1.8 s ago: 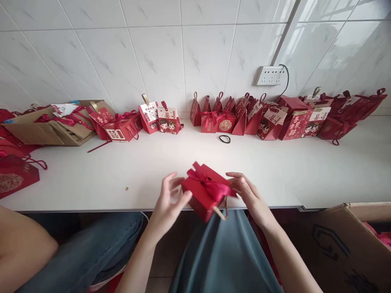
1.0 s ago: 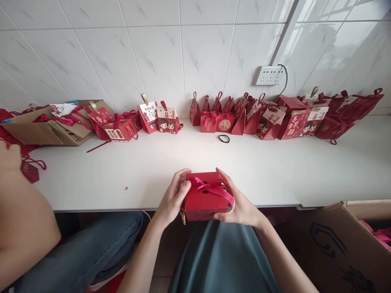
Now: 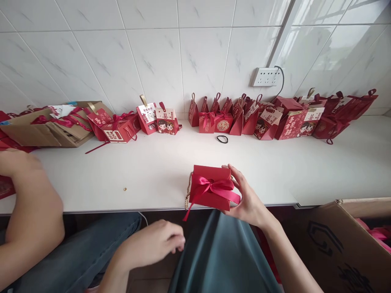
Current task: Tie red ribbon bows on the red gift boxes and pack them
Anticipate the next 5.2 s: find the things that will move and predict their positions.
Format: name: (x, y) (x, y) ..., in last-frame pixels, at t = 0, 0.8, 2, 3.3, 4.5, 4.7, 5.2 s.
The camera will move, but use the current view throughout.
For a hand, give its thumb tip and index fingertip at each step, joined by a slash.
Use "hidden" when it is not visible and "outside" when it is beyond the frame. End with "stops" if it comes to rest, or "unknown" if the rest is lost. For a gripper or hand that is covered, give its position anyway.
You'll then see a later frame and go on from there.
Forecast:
red gift box with ribbon bow and gold rope handles: (211, 188) (206, 191) (208, 191) (208, 198) (209, 204) (210, 205) (215, 205)
left hand: (183, 235)/(183, 253) (208, 193)/(214, 180) (210, 202)/(212, 173) (187, 194)/(193, 194) (191, 194)/(188, 194) (191, 194)/(189, 197) (207, 221)/(211, 226)
right hand: (220, 205)/(229, 165) (226, 171)/(226, 189) (217, 208)/(207, 166) (230, 207)/(218, 169) (225, 219)/(216, 184) (227, 239)/(220, 177) (220, 233)/(228, 179)

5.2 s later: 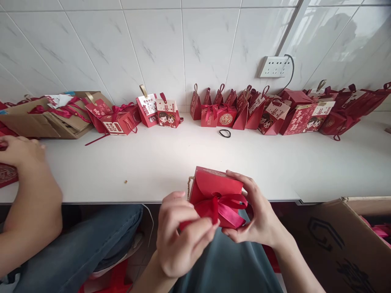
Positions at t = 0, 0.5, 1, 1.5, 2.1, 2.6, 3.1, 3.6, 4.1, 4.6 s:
red gift box with ribbon bow and gold rope handles: (217, 199) (226, 199) (229, 200) (264, 193) outside outside outside outside outside outside
left hand: (208, 216)/(212, 221) (232, 235)/(242, 247) (236, 235)/(246, 244) (201, 168)/(198, 176) (246, 188)/(243, 177) (297, 215)/(303, 190) outside outside (378, 225)/(378, 214) (375, 224)/(357, 216)
right hand: (220, 227)/(231, 173) (227, 237)/(247, 175) (229, 232)/(249, 174) (267, 215)/(300, 166) outside unknown

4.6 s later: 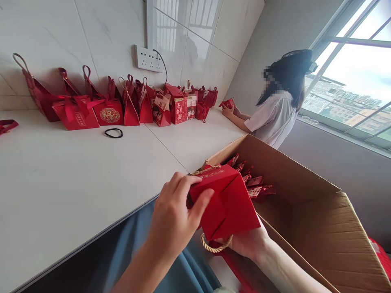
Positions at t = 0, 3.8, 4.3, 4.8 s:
left hand: (202, 186)/(198, 183) outside unknown

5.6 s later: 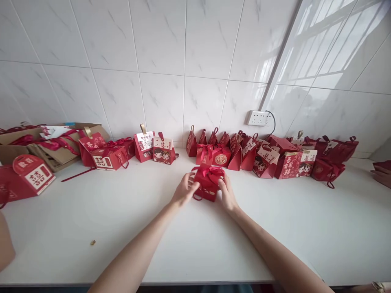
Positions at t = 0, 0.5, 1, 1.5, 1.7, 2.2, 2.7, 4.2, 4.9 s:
red gift box with round gold emblem and red ribbon: (208, 183) (200, 188) (203, 191) (203, 190) (201, 186) (201, 188) (203, 184) (201, 193) (196, 193)
left hand: (200, 182)/(194, 174) (184, 170)/(189, 178) (188, 170)/(186, 179) (191, 170)/(188, 180) (191, 173)/(185, 181) (154, 150)/(152, 155) (198, 130)/(203, 122) (198, 180)/(200, 184) (188, 178)/(190, 177)
right hand: (219, 177)/(216, 170) (212, 185)/(207, 179) (218, 181)/(227, 194) (214, 184)/(223, 193) (214, 185)/(220, 193) (258, 151)/(261, 160) (222, 129)/(214, 120) (207, 178)/(207, 181) (203, 178)/(199, 181)

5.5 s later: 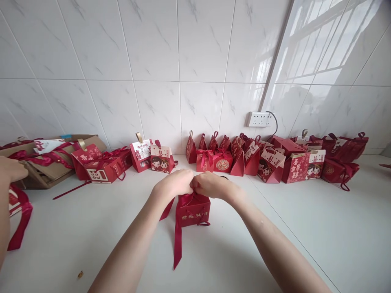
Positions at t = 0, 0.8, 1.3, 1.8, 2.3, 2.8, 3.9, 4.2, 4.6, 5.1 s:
red gift box with round gold emblem and red ribbon: (194, 208) (197, 212) (196, 216) (206, 215) (205, 213) (192, 225) (196, 237) (195, 236) (204, 233) (208, 234)
left hand: (183, 194)/(184, 186) (184, 196)/(183, 188) (188, 200)/(189, 196) (199, 186)/(195, 190) (186, 146)/(181, 164) (181, 139)/(168, 162) (199, 147)/(198, 148) (203, 150)/(197, 146) (192, 137)/(193, 142) (188, 132)/(188, 139)
right hand: (200, 187)/(199, 193) (201, 195)/(198, 193) (204, 205)/(205, 201) (214, 198)/(215, 194) (215, 200)/(222, 194) (200, 202)/(207, 197) (212, 161)/(213, 159) (211, 158)/(214, 169) (222, 141)/(222, 156) (233, 136)/(230, 146)

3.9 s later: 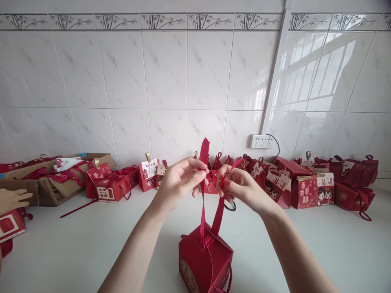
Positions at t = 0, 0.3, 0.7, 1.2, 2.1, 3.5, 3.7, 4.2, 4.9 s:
red gift box with round gold emblem and red ribbon: (205, 261) (205, 260) (213, 257) (217, 257) (215, 261) (217, 265) (214, 263) (212, 265) (217, 264)
left hand: (207, 171)/(207, 172) (210, 174)/(205, 169) (202, 163)/(202, 166) (198, 158)/(198, 164) (203, 164)/(199, 163) (231, 177)/(230, 184) (220, 170)/(220, 176) (213, 170)/(214, 181) (217, 177)/(224, 184)
right hand: (218, 183)/(219, 181) (218, 181)/(221, 191) (227, 167)/(227, 179) (236, 163)/(234, 171) (243, 157)/(241, 171) (228, 175)/(237, 181) (229, 174)/(241, 182) (221, 185)/(224, 190) (218, 182)/(224, 188)

